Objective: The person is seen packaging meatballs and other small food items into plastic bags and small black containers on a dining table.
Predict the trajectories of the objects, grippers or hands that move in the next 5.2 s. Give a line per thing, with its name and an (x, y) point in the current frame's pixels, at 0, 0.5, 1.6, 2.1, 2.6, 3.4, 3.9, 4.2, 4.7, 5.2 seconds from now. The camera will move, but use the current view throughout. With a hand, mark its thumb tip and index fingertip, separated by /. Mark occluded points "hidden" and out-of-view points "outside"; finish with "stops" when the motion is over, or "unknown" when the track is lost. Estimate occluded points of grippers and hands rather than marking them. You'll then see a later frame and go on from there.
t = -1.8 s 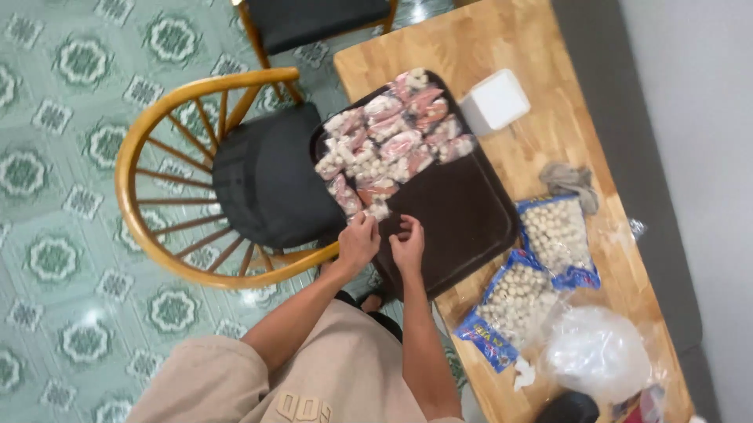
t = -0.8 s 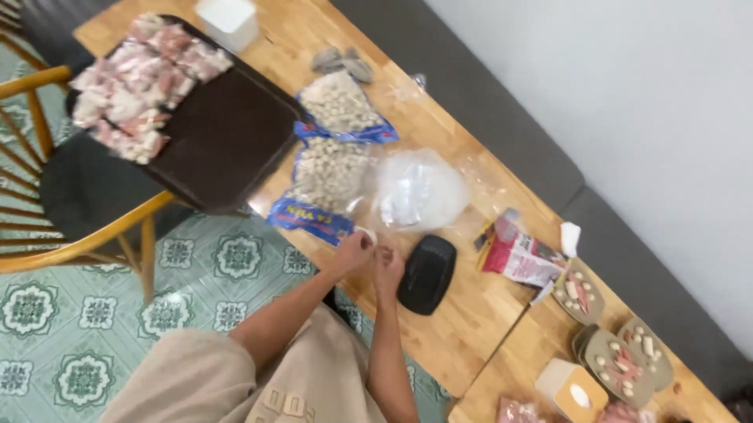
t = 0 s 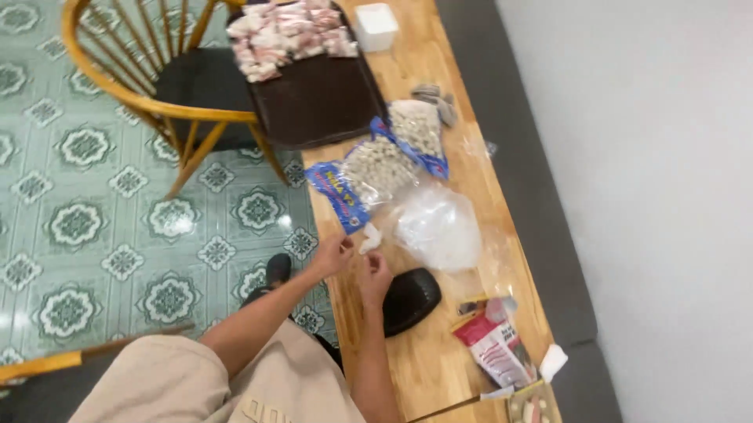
small clear packet of meatballs and sausage: (262, 72) (262, 72) (285, 80) (288, 86) (287, 83) (282, 80) (276, 68) stops
black ribbed oval dish: (407, 301) (407, 301) (407, 301) (407, 301) (407, 301) (407, 301) (407, 301) (407, 301) (419, 306) (437, 391)
left hand: (351, 250)/(349, 243) (293, 162)/(291, 157) (289, 105)/(286, 98) (286, 108)/(289, 94) (285, 104)/(287, 95) (280, 109)/(276, 89) (322, 145)/(320, 137) (362, 211)/(366, 202) (388, 306)/(393, 281) (402, 360)/(411, 347)
right hand: (365, 256)/(367, 254) (307, 172)/(309, 171) (291, 89)/(292, 77) (303, 100)/(295, 87) (303, 99)/(294, 87) (296, 102)/(305, 104) (326, 143)/(334, 140) (370, 208)/(373, 207) (400, 319)/(422, 309) (410, 368)/(430, 362)

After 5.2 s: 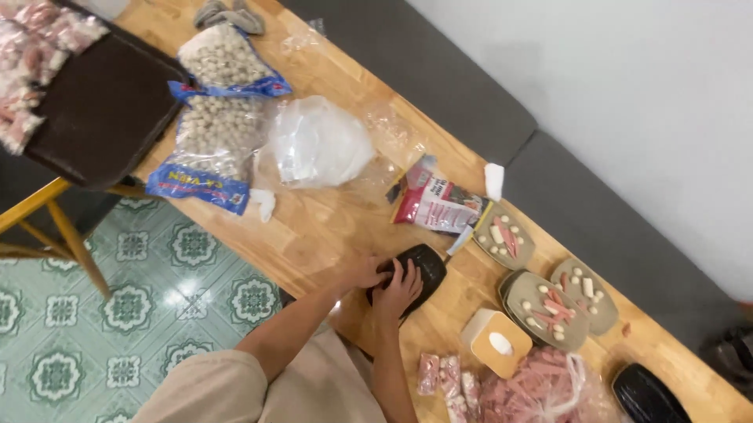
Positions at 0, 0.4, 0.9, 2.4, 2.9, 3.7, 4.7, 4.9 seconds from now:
black ribbed oval dish: (409, 280) (422, 294) (448, 299) stops
beige oval plate with food: (504, 237) (504, 237) (504, 237) (490, 219) (489, 234) (377, 230) (322, 227) (331, 240)
left hand: (387, 274)/(389, 256) (400, 271)/(405, 263) (431, 246)/(433, 239) (468, 227)/(454, 232) (463, 230)/(449, 227) (355, 229)/(351, 229) (305, 176)/(300, 163) (316, 178)/(308, 159)
right hand: (385, 278)/(395, 260) (398, 277)/(409, 260) (427, 250)/(437, 237) (490, 223)/(518, 214) (501, 222)/(520, 223) (382, 246)/(391, 221) (312, 228)/(321, 220) (318, 204)/(325, 196)

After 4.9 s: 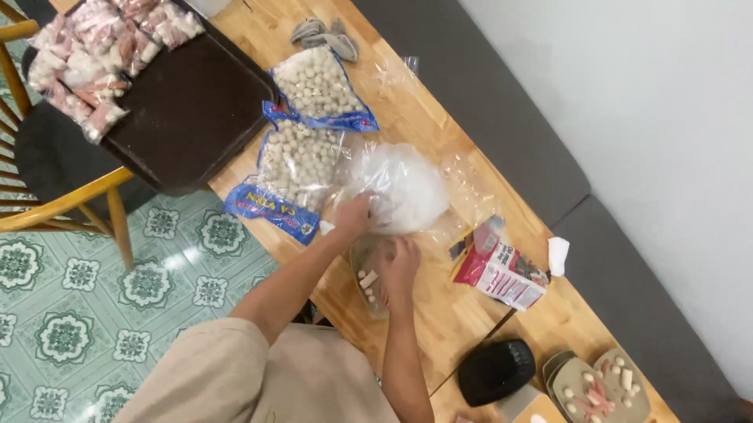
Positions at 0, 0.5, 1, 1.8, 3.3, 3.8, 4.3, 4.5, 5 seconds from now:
small clear plastic bag: hidden hidden (374, 194) (382, 197) (225, 166) (257, 196) (313, 233) stops
left hand: (375, 214)/(369, 193) (370, 206)/(369, 207) (381, 210)/(370, 175) (357, 179)/(364, 181) (176, 137)/(183, 148) (193, 178)/(236, 171) (308, 258)/(293, 232) (293, 243)/(295, 236) (300, 225)/(285, 231)
right hand: (381, 246)/(389, 238) (388, 223)/(394, 221) (371, 222)/(378, 224) (405, 207)/(408, 202) (259, 180)/(257, 169) (305, 188)/(297, 182) (350, 210)/(326, 205) (336, 218)/(340, 213) (332, 231)/(341, 214)

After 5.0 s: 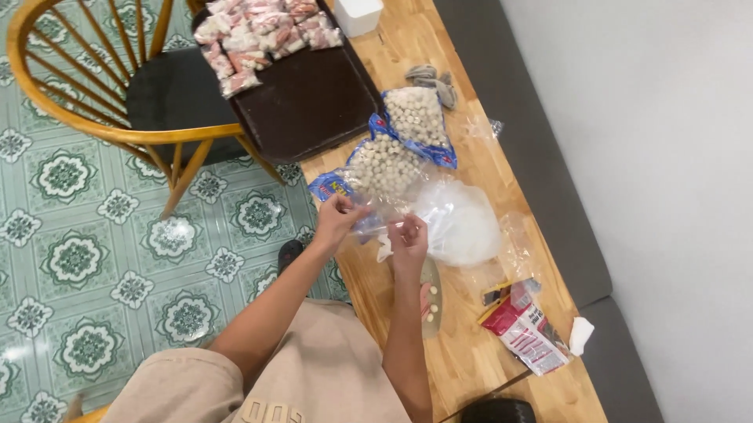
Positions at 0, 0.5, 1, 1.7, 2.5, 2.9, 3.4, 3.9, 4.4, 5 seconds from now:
small clear plastic bag: (375, 220) (366, 206) (378, 203) (366, 223) (375, 237) (374, 235) (366, 246) (372, 256) (379, 252) (365, 259)
left hand: (368, 209)/(353, 209) (354, 194)/(349, 190) (365, 197)/(363, 190) (337, 207)/(305, 192) (366, 231)/(357, 229) (362, 232)/(368, 229) (368, 232)/(367, 223) (375, 242)/(369, 240) (371, 251)/(365, 245) (360, 228)/(361, 211)
right hand: (393, 226)/(405, 216) (445, 252)/(451, 257) (416, 226)/(416, 216) (398, 231)/(408, 219) (413, 233)/(414, 228) (393, 229)/(399, 217) (386, 238)/(383, 235) (388, 255)/(393, 241) (404, 247)/(406, 241) (376, 285)/(385, 271)

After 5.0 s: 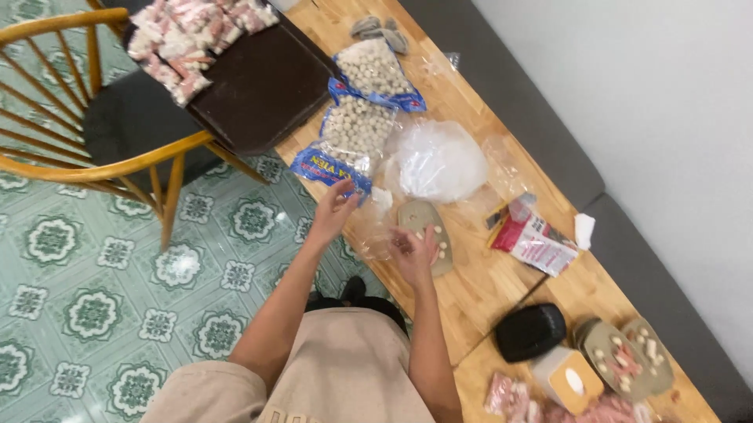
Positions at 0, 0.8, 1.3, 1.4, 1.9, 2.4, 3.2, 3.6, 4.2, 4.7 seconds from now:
small clear plastic bag: (372, 226) (389, 236) (400, 250) (400, 249) (406, 246) (398, 243) (389, 236) (404, 235) (403, 242) (404, 241)
pink sausage strip: (443, 247) (443, 247) (443, 247) (443, 247) (448, 244) (445, 245) (432, 242) (430, 243) (451, 250) (468, 267)
left hand: (357, 198)/(352, 181) (384, 233)/(383, 225) (392, 244)/(391, 238) (391, 245)/(392, 232) (403, 246)/(395, 243) (393, 240)/(385, 236) (397, 234)/(388, 219) (396, 227)/(407, 221) (398, 236)/(398, 226) (400, 242)/(391, 226)
right hand: (389, 246)/(394, 230) (422, 250)/(424, 242) (415, 248)/(427, 231) (418, 251)/(424, 237) (423, 248)/(428, 246) (433, 247)/(436, 243) (427, 241)/(426, 237) (427, 241)/(425, 238) (436, 241)/(433, 238) (438, 251)/(437, 247)

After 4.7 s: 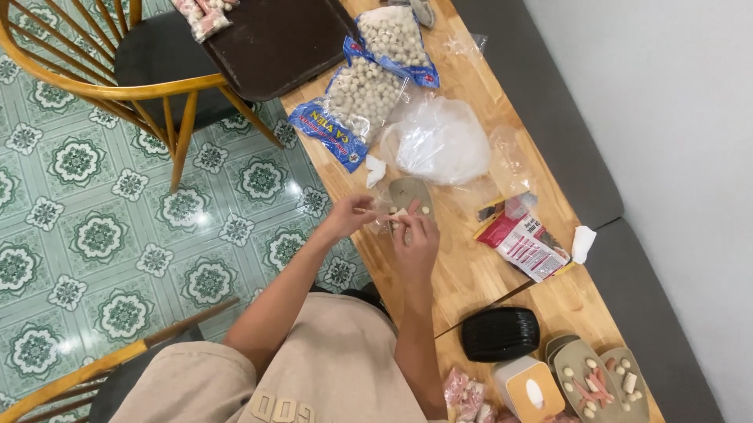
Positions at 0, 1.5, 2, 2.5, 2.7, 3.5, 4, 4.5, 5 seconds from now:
small clear plastic bag: (379, 215) (366, 205) (360, 194) (379, 218) (377, 217) (372, 213) (364, 212) (370, 208) (374, 210)
pink sausage strip: (413, 208) (413, 208) (413, 208) (413, 208) (413, 208) (407, 219) (403, 220) (424, 222) (397, 214)
left hand: (374, 215)/(370, 199) (360, 205)/(362, 192) (376, 215)/(364, 174) (382, 214)/(381, 194) (379, 208)/(379, 205) (375, 206)/(379, 196) (363, 202)/(366, 195) (374, 204)/(375, 191) (376, 204)/(378, 191)
right hand: (401, 223)/(400, 219) (388, 221)/(387, 216) (400, 220)/(399, 217) (395, 218)/(399, 213) (394, 220)/(397, 213) (394, 223)/(405, 224) (393, 225)/(406, 231) (418, 221)/(421, 222) (392, 210)/(396, 210)

